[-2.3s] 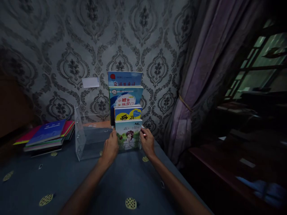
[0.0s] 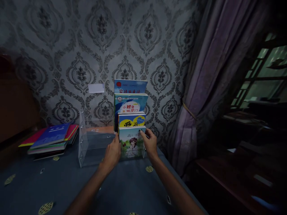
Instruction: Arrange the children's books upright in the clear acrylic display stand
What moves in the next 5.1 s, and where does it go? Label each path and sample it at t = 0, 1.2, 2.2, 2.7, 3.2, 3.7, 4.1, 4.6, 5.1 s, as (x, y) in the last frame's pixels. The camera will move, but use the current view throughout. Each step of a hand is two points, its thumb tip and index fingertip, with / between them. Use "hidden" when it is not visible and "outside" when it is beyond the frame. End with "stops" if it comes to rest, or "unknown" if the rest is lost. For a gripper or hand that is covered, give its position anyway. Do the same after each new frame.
thin blue booklet with white lettering: (53, 135) (53, 135) (53, 135) (53, 135) (53, 135) (50, 133) (50, 134) (46, 158) (52, 202)
left hand: (119, 143)/(118, 132) (119, 143)/(120, 132) (119, 146)/(118, 134) (117, 148)/(116, 134) (109, 155)/(111, 142) (59, 140)/(55, 132) (51, 144)/(53, 139) (41, 177)/(48, 175) outside
right hand: (141, 131)/(140, 129) (140, 129)/(139, 125) (142, 133)/(142, 127) (144, 137)/(143, 130) (144, 142)/(143, 137) unknown

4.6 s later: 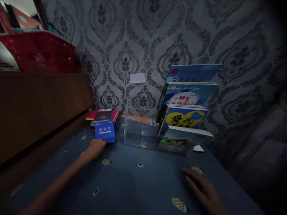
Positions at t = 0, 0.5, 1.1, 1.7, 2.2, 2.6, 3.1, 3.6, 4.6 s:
thin blue booklet with white lettering: (105, 131) (114, 161) (143, 182) (142, 183) (141, 183) (142, 183) (140, 183) stops
left hand: (103, 143)/(105, 144) (110, 183)/(114, 185) (152, 212)/(147, 204) (151, 181)/(148, 166) (130, 171)/(130, 158) (128, 168)/(129, 158) (129, 169)/(129, 158) (158, 193)/(161, 176) (132, 161)/(129, 155)
right hand: (185, 176)/(180, 170) (171, 176)/(165, 172) (141, 174)/(133, 166) (151, 167)/(144, 156) (146, 171)/(142, 160) outside/(117, 204) outside/(151, 212) outside/(154, 214) (144, 203)/(142, 177)

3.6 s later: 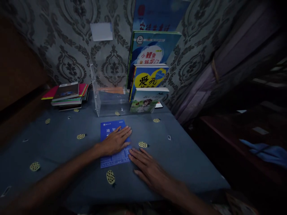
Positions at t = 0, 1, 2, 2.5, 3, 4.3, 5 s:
thin blue booklet with white lettering: (115, 142) (115, 142) (126, 142) (125, 142) (124, 134) (150, 97) (146, 103)
left hand: (130, 143)/(132, 132) (108, 128)/(104, 124) (107, 163)/(119, 159) (105, 163)/(119, 158) (112, 143)/(117, 140) (140, 96)/(140, 96) (134, 102)/(134, 104)
right hand: (135, 170)/(126, 156) (119, 153)/(116, 137) (103, 156)/(96, 143) (125, 150)/(122, 133) (140, 153)/(133, 142) (169, 96)/(162, 94) (160, 102)/(158, 102)

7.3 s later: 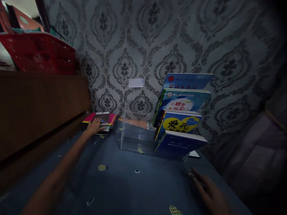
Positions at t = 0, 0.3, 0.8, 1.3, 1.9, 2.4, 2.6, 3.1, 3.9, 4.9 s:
purple-blue book with gold title and brown back: (101, 119) (101, 118) (99, 120) (99, 123) (97, 154) (110, 185) (123, 189) (132, 183) (130, 183) (137, 192)
left hand: (104, 126)/(102, 119) (101, 125)/(101, 121) (97, 128)/(99, 126) (94, 131)/(100, 126) (88, 162)/(99, 154) (97, 203)/(110, 189) (109, 208)/(123, 194) (128, 214)/(131, 197) (125, 167)/(128, 157) (150, 206)/(156, 190)
right hand: (192, 176)/(188, 170) (189, 177)/(185, 172) (189, 178)/(183, 175) (189, 178)/(183, 175) (188, 179)/(182, 176) (186, 180)/(179, 175) (181, 181)/(174, 176) (115, 173)/(110, 165) (133, 165)/(132, 155) (138, 154)/(133, 149)

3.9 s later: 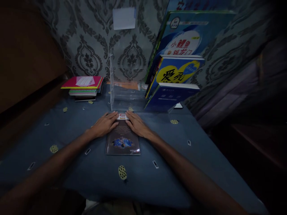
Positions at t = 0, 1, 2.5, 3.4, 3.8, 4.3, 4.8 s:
purple-blue book with gold title and brown back: (123, 134) (127, 136) (130, 204) (134, 146) (135, 145) (133, 144) (133, 140)
left hand: (117, 123)/(120, 116) (140, 145)/(145, 134) outside/(130, 208) (132, 134)/(135, 125) (134, 144)/(133, 127) (131, 139)/(130, 122) (149, 185)/(162, 163)
right hand: (125, 121)/(124, 113) (129, 111)/(125, 109) outside/(139, 177) (143, 143)/(143, 144) (127, 129)/(125, 119) (136, 119)/(131, 114) (138, 117)/(133, 113)

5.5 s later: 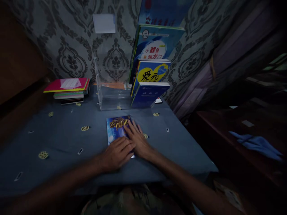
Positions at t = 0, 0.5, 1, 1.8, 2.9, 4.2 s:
purple-blue book with gold title and brown back: (121, 136) (121, 139) (122, 138) (153, 112) (156, 90) (167, 113)
left hand: (132, 152)/(137, 146) (117, 131)/(112, 121) (115, 121)/(118, 122) (153, 100)/(148, 98) (152, 88)/(150, 83) (152, 113)/(153, 110)
right hand: (124, 136)/(123, 125) (125, 145)/(124, 130) (130, 140)/(131, 125) (163, 105)/(157, 97) (164, 89)/(166, 81) (171, 113)/(169, 108)

